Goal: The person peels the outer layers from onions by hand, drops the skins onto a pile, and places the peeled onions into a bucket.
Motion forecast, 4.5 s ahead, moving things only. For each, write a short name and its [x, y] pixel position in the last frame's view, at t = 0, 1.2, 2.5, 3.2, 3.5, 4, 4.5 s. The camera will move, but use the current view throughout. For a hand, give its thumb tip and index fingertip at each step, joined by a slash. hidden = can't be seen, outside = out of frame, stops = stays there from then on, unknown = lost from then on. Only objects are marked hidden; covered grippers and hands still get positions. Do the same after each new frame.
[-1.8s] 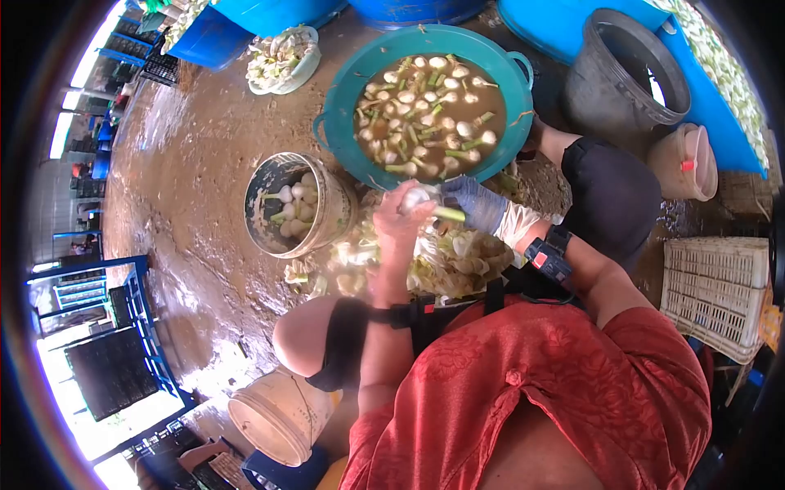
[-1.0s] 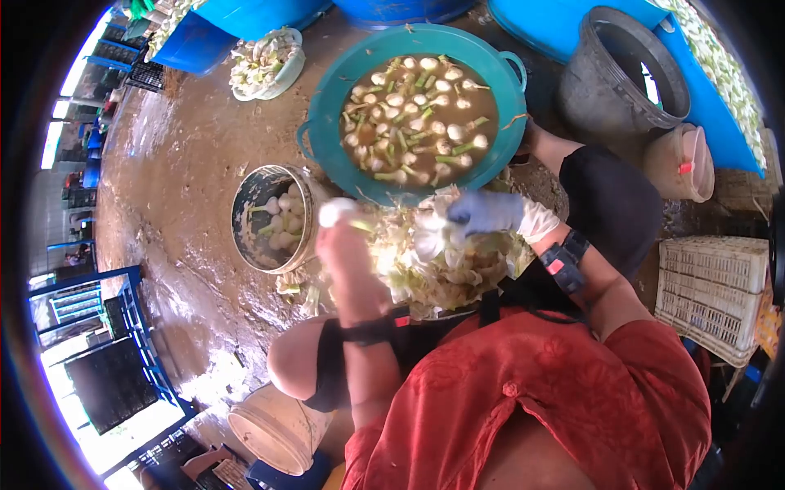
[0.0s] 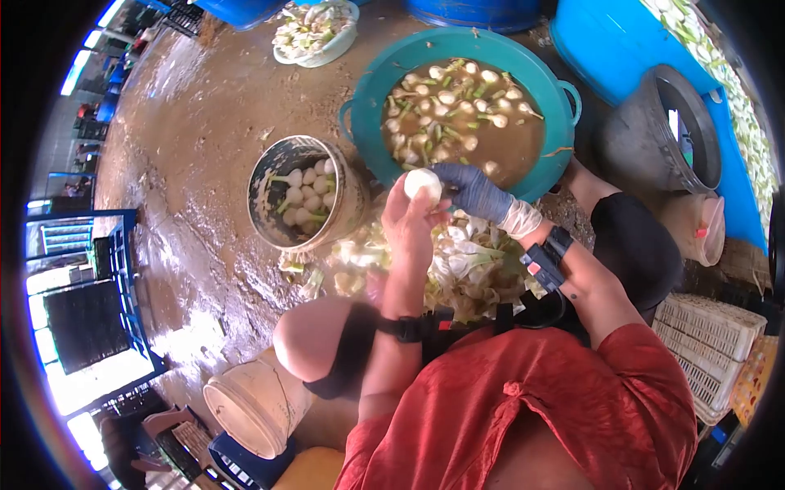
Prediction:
white onion with green stem: [422, 186] [436, 216] [444, 216] [454, 214] [458, 230] [458, 230] [430, 248]
left hand: [419, 188]/[413, 175] [451, 226]/[431, 202] [462, 230]/[432, 202] [435, 207]/[456, 205] [440, 215]/[459, 218] [456, 222]/[459, 206] [407, 236]/[428, 216]
right hand: [437, 195]/[427, 170] [458, 207]/[461, 204] [443, 195]/[446, 197] [473, 217]/[467, 195] [474, 225]/[467, 207] [479, 204]/[479, 193] [494, 258]/[498, 240]

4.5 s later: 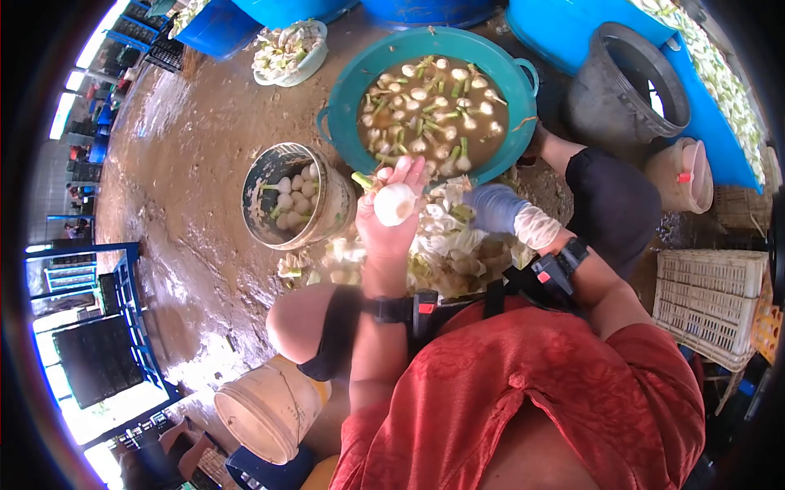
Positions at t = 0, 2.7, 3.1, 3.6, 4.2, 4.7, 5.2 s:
white onion with green stem: hidden hidden hidden [453, 77] [379, 178] [392, 196] [416, 196]
left hand: [371, 194]/[388, 176] [425, 223]/[420, 214] [435, 190]/[432, 197] [419, 184]/[416, 186] [359, 168]/[363, 156] [409, 201]/[384, 177] [421, 203]/[404, 180]
right hand: [469, 222]/[470, 206] [606, 8]/outside [505, 68]/[515, 66] [449, 98]/[446, 97] [395, 182]/[382, 166] [413, 192]/[414, 183] [445, 165]/[447, 164]

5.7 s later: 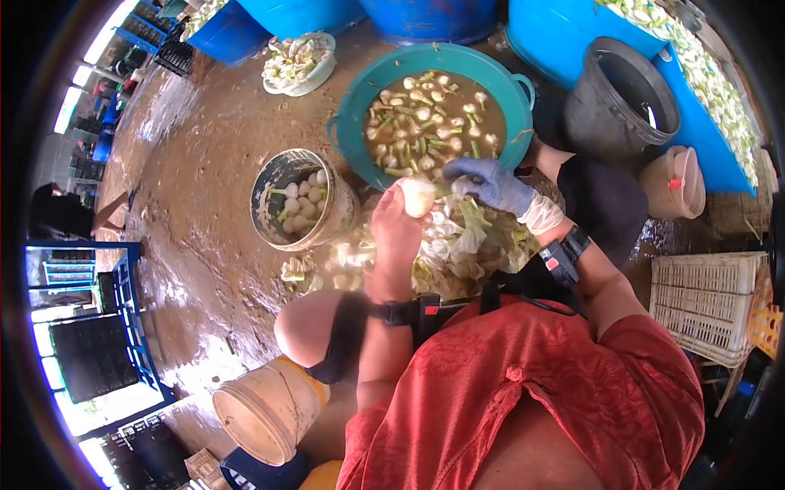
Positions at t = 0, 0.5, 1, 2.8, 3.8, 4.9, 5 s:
white onion with green stem: [417, 196] [425, 205] [440, 203] [564, 10] hidden hidden hidden
left hand: [392, 190]/[411, 179] [426, 198]/[427, 195] [437, 220]/[431, 183] [464, 186]/[469, 189] [451, 191]/[451, 194] [416, 193]/[395, 183] [417, 197]/[398, 187]
right hand: [454, 189]/[449, 178] [444, 202]/[444, 199] [463, 199]/[458, 188] [591, 25]/[583, 26] [449, 116]/[444, 106] [399, 175]/[404, 180] [404, 175]/[407, 182]

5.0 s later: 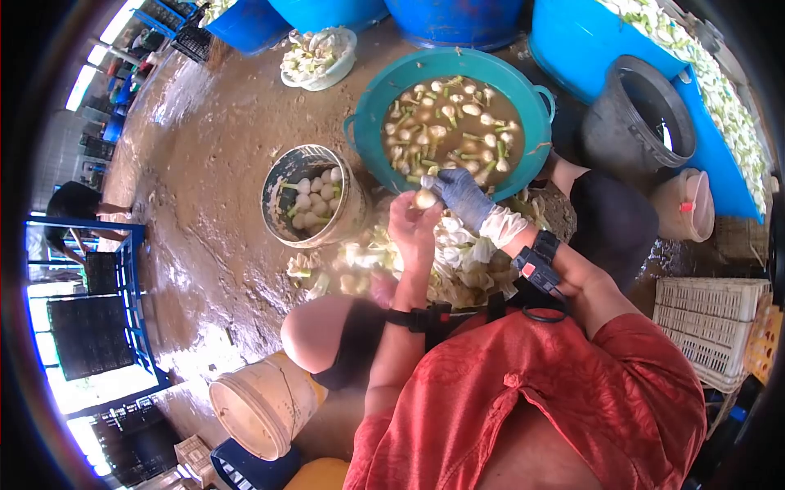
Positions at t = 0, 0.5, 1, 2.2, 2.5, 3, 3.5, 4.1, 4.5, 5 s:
white onion with green stem: [424, 198] [434, 203] [437, 203] [450, 210] [454, 205] [431, 216] [441, 225] [422, 216] [425, 218] hidden
left hand: [435, 205]/[417, 193] [444, 208]/[427, 198] [420, 203]/[427, 198] [450, 211]/[444, 204] [446, 215]/[447, 195] [411, 206]/[427, 198] [438, 213]/[433, 205] [399, 201]/[420, 202] [415, 203]/[428, 202] [362, 189]/[384, 178]
right hand: [424, 181]/[426, 189] [433, 188]/[441, 192] [449, 188]/[447, 188] [461, 203]/[457, 199] [470, 201]/[471, 196] [474, 235]/[475, 220] [456, 225]/[455, 217] [478, 266]/[469, 261] [446, 233]/[443, 223] [442, 149]/[442, 147]

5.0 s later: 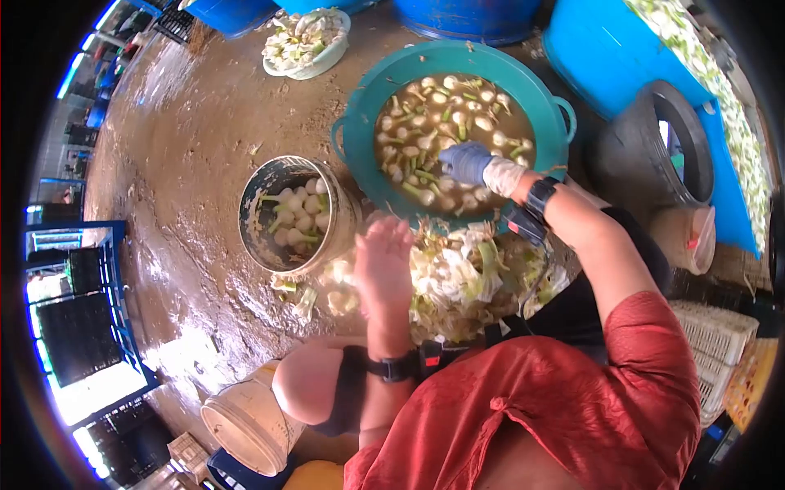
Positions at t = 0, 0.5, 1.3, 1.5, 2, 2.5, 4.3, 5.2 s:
white onion with green stem: hidden [441, 159] [419, 257] [425, 257] [412, 273] [451, 263] [602, 150] hidden
left hand: [356, 236]/[382, 218] [387, 231]/[399, 227] [438, 262]/[409, 242] [447, 263]/[415, 242] [410, 276]/[419, 253] [456, 268]/[451, 262] [494, 240]/[488, 227] [493, 251]/[489, 250]
right hand: [448, 170]/[448, 166] [438, 158]/[434, 150] [442, 259]/[444, 248] [449, 257]/[457, 250] [493, 239]/[497, 235] [469, 274]/[464, 259] [609, 179]/[603, 181] [501, 149]/[501, 145]

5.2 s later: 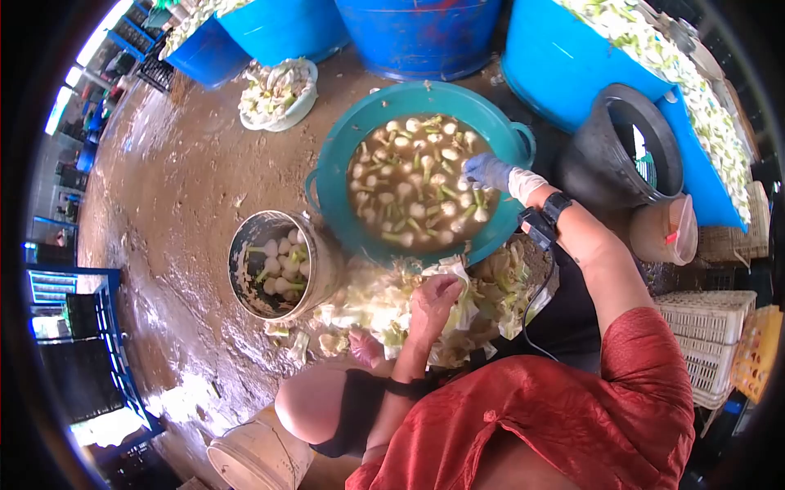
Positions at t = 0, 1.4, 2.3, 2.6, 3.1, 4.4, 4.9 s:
white onion with green stem: [466, 181] [422, 290] [424, 316] [432, 296] [433, 296] [435, 303] [433, 307]
left hand: [457, 284]/[455, 282] [426, 296]/[421, 280] [415, 322]/[414, 296] [421, 301]/[423, 278] [445, 309]/[433, 281] [438, 313]/[435, 291] [451, 309]/[442, 290]
right hand: [462, 184]/[462, 180] [430, 287]/[432, 277] [475, 265]/[481, 259] [451, 298]/[446, 279] [450, 295]/[449, 288] [458, 291]/[456, 285] [453, 319]/[447, 309]

